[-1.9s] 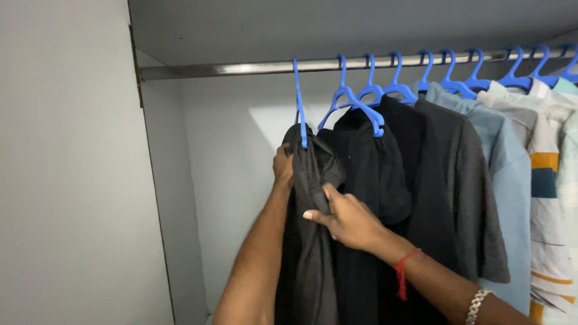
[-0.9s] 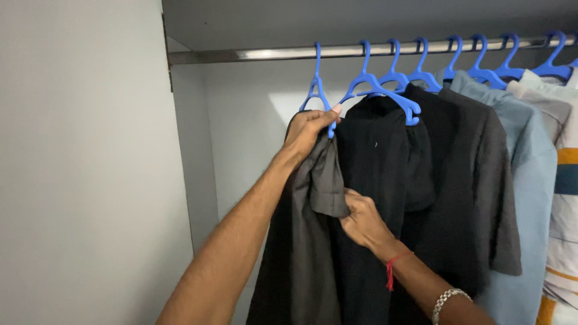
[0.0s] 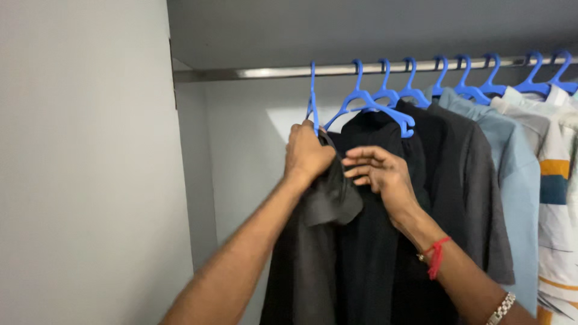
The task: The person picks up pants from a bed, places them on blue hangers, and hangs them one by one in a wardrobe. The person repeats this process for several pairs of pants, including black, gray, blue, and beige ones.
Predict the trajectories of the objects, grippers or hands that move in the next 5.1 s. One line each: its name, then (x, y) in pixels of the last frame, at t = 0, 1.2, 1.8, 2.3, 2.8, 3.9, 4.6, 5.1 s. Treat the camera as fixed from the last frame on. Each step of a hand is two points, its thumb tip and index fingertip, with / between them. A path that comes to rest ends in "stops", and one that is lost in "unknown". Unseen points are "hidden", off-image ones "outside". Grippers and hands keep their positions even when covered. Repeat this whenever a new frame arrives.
dark gray pants on a blue hanger: (307, 226) (316, 224) (326, 246) stops
left hand: (325, 146)/(317, 129) (298, 146)/(309, 150) (305, 151)/(312, 156) (344, 227)/(357, 232) outside outside unknown
right hand: (372, 179)/(352, 159) (342, 131)/(348, 135) (375, 148)/(372, 158) (490, 233)/(470, 248) outside outside unknown

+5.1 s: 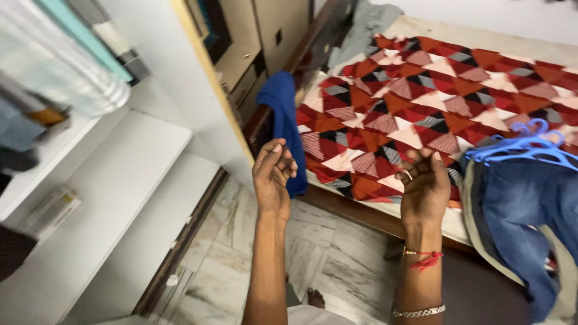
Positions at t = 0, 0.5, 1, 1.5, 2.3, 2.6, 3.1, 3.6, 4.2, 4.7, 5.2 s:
blue jeans on a blue hanger: (528, 199) (528, 199) (528, 199) (528, 199) (528, 199) (537, 196) (523, 207) (526, 210) (546, 198) (571, 196) (560, 200)
left hand: (277, 148)/(283, 143) (389, 103)/(394, 101) (430, 75)/(434, 76) (456, 91)/(459, 92) (485, 156)/(481, 156) (481, 166)/(472, 162) (470, 178)/(461, 171) (467, 178)/(458, 179) (505, 177)/(502, 155) (540, 152)/(539, 150) (554, 136)/(544, 137)
right hand: (440, 157)/(424, 155) (535, 155)/(519, 152) (541, 144)/(526, 141) (538, 149)/(523, 147) (540, 183)/(531, 184) (532, 187)/(532, 189) (527, 179)/(541, 168) (533, 177)/(543, 171) (575, 175)/(576, 172) outside outside

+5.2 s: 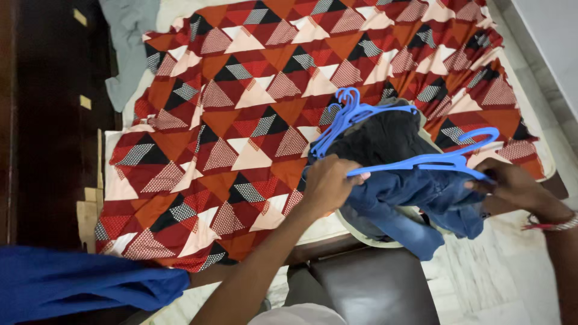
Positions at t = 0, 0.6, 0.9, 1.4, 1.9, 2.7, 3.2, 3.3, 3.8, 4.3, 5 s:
blue jeans on a blue hanger: (417, 196) (401, 160) (356, 162) (288, 165) (249, 197) (229, 236) (182, 295) (171, 303) outside outside outside
left hand: (370, 177)/(362, 177) (282, 158)/(266, 163) (207, 196)/(213, 190) (186, 236)/(171, 247) (84, 279)/(97, 282) (156, 301)/(143, 290) outside outside outside outside outside
right hand: (467, 185)/(473, 173) (508, 94)/(514, 111) (414, 73)/(423, 93) (286, 92)/(298, 116) (293, 120)/(294, 123) (201, 174)/(204, 180) (112, 219)/(128, 216) (108, 233)/(120, 222) outside outside outside

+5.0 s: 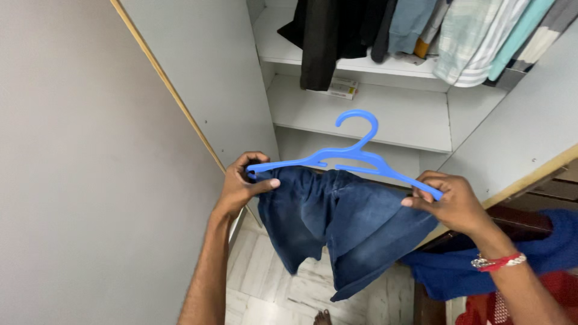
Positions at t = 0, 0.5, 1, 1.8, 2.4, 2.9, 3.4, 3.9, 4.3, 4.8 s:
blue jeans on a blue hanger: (334, 217) (320, 199) (300, 171) (297, 117) (265, 87) (244, 10) outside outside outside outside
left hand: (278, 184)/(268, 162) (245, 158)/(248, 149) (242, 137)/(236, 126) (232, 88)/(226, 90) (190, 27)/(190, 39) outside outside outside outside outside
right hand: (404, 205)/(429, 205) (406, 202)/(432, 201) (371, 150)/(381, 149) (357, 86)/(357, 83) (317, 83)/(323, 78) outside outside outside outside outside

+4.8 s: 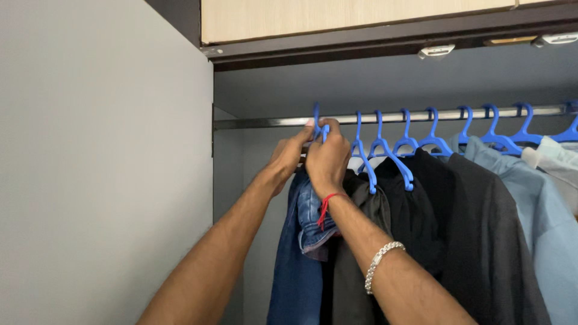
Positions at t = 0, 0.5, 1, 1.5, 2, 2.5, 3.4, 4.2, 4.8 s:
blue jeans on a blue hanger: (303, 244) (310, 243) (301, 245) (319, 238) (319, 245) (312, 260) (318, 261) outside outside
left hand: (310, 123)/(316, 137) (301, 143)/(300, 154) (298, 155)/(301, 162) (314, 183)/(312, 177) (316, 192)/(306, 192) (331, 156)/(322, 152) (329, 166)/(330, 148) (343, 272)/(344, 263) outside
right hand: (319, 132)/(319, 126) (316, 166)/(320, 152) (310, 207)/(317, 214) (322, 179)/(335, 170) (325, 177)/(330, 184) (330, 204)/(339, 185) (341, 191)/(340, 173) (467, 252)/(450, 270) outside

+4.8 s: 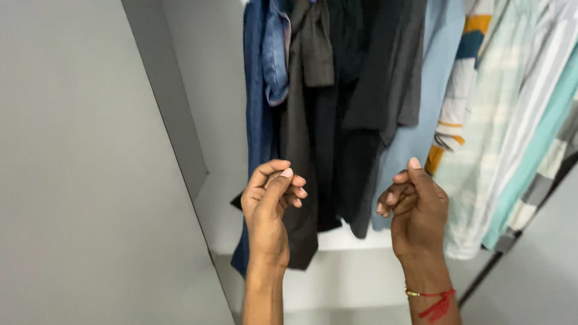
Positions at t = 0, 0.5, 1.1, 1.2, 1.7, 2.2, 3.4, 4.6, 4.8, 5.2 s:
left hand: (286, 174)/(291, 167) (324, 218)/(328, 212) (316, 260)/(317, 255) (320, 263)/(322, 258) (334, 273)/(336, 268) (412, 303)/(418, 297) unknown
right hand: (417, 165)/(400, 183) (477, 232)/(461, 246) (484, 291)/(470, 294) (489, 297)/(474, 300) outside outside unknown

